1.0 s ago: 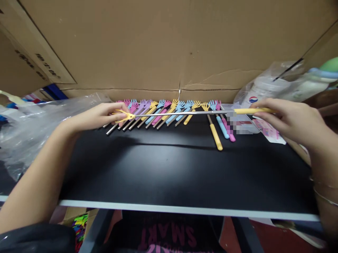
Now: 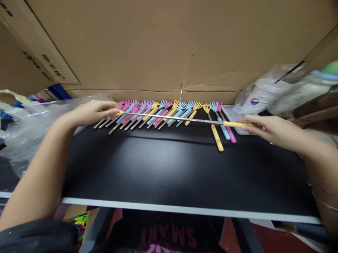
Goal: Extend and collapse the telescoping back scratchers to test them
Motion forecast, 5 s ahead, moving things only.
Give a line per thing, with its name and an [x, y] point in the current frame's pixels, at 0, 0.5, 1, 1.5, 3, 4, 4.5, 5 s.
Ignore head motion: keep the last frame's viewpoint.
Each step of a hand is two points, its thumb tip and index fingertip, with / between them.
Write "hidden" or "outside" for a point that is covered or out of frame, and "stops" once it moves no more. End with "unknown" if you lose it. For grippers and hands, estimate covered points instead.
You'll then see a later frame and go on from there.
yellow telescoping back scratcher: [182, 119] [185, 136] [188, 123] [193, 117] [188, 122] [190, 136] [191, 125] [189, 127]
left hand: [124, 113]/[119, 118] [162, 129]/[161, 133] [151, 121]/[147, 126] [127, 115]/[122, 119] [124, 119]/[121, 124] [162, 139]/[160, 134] [133, 127]/[132, 125] [142, 130]/[138, 130]

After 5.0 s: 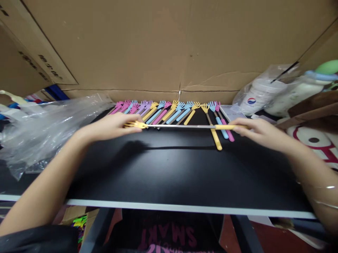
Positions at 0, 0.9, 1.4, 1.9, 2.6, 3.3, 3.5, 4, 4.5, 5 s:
yellow telescoping back scratcher: [187, 126] [189, 133] [188, 121] [193, 118] [195, 115] [195, 126] [193, 136] [194, 138] [193, 132] [196, 107]
left hand: [141, 130]/[137, 130] [153, 134]/[150, 131] [129, 123]/[127, 117] unknown
right hand: [233, 130]/[230, 132] [227, 134]/[224, 133] [256, 122]/[256, 126] [271, 113]/[266, 115] [253, 110]/[251, 112] [237, 124]/[228, 125] [222, 136]/[211, 135] [225, 137]/[212, 136] [224, 133]/[212, 132] [281, 102]/[280, 109]

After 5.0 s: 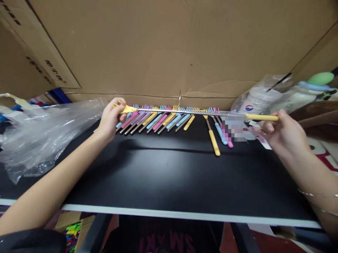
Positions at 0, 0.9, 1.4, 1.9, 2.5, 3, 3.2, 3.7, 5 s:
yellow telescoping back scratcher: [195, 112] [194, 122] [192, 132] [202, 112] [193, 122] [194, 130] [196, 123] [199, 110] [202, 112]
left hand: [127, 105]/[124, 105] [139, 113]/[136, 111] [161, 132]/[162, 127] [132, 106]/[131, 105] [145, 115]/[142, 112] [155, 126]/[159, 124] [149, 118]/[154, 118] [119, 99]/[122, 100] [122, 103]/[133, 109]
right hand: [277, 110]/[276, 116] [255, 118]/[254, 120] [228, 133]/[221, 132] [287, 107]/[280, 117] [247, 122]/[242, 119] [233, 130]/[222, 132] [245, 124]/[236, 127] [286, 113]/[284, 115] [286, 107]/[271, 116]

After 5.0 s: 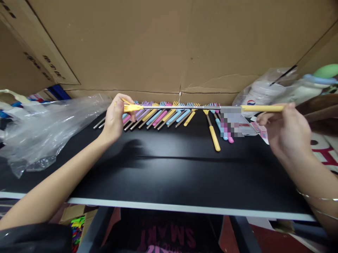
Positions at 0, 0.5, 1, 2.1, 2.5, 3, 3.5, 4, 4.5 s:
yellow telescoping back scratcher: [202, 108] [206, 107] [195, 117] [199, 103] [197, 112] [188, 134] [190, 135] [199, 117] [187, 124]
left hand: [120, 98]/[132, 105] [107, 94]/[122, 102] [144, 112]/[144, 113] [112, 92]/[120, 98] [143, 111]/[141, 115] [162, 134]/[162, 137] [158, 136]/[157, 138] [138, 117]/[137, 130] [150, 122]/[146, 131]
right hand: [288, 101]/[273, 111] [309, 100]/[294, 114] [257, 115]/[242, 121] [300, 100]/[295, 111] [271, 104]/[266, 117] [224, 132]/[221, 137] [232, 135]/[231, 141] [271, 107]/[265, 123] [237, 123]/[235, 134]

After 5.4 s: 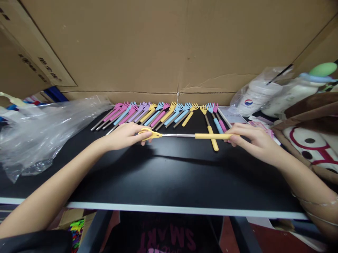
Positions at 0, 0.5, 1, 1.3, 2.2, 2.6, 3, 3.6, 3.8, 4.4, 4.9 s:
yellow telescoping back scratcher: [187, 136] [190, 117] [192, 135] [191, 134] [226, 108] [213, 116] [207, 122] [200, 125] [200, 125] [204, 124] [205, 124]
left hand: [152, 133]/[148, 142] [138, 117]/[135, 125] [159, 133]/[158, 137] [159, 133]/[156, 130] [160, 141]/[163, 137] [156, 140]/[163, 143] [156, 143]/[163, 148] stops
right hand: [230, 136]/[231, 143] [251, 119]/[249, 127] [221, 141]/[216, 140] [218, 142]/[213, 138] [236, 126]/[226, 117] [223, 126]/[215, 122] [214, 128]/[209, 123] [199, 134]/[200, 129] [198, 132]/[201, 130] [203, 128]/[203, 123] [204, 125]/[204, 122]

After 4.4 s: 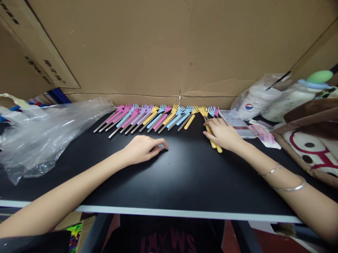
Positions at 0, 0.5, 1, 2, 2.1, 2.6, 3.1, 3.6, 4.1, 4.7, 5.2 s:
yellow claw with metal shaft: [187, 119] [187, 119] [187, 119] [201, 119] [197, 125] [186, 160] [183, 160] [177, 157] [172, 152] [173, 142] [160, 131]
yellow handle sleeve: [190, 122] [190, 122] [190, 122] [206, 122] [204, 129] [191, 158] [192, 161] [204, 134] [199, 132] [208, 123] [210, 126]
left hand: [160, 148]/[164, 148] [160, 147]/[164, 148] [160, 148]/[164, 149] [159, 148]/[162, 151] [160, 148]/[161, 151] [166, 151]/[170, 153] [170, 157]/[178, 152] [169, 155]/[169, 154] [171, 155]/[172, 150] [174, 141]/[175, 140] [165, 132]/[165, 128]
right hand: [204, 132]/[204, 126] [206, 128]/[205, 125] [192, 121]/[188, 121] [202, 116]/[197, 117] [198, 122]/[195, 125] [185, 159]/[186, 161] [187, 158]/[186, 160] [199, 133]/[199, 134] [199, 132]/[201, 132] [209, 122]/[207, 119] [205, 128]/[206, 128]

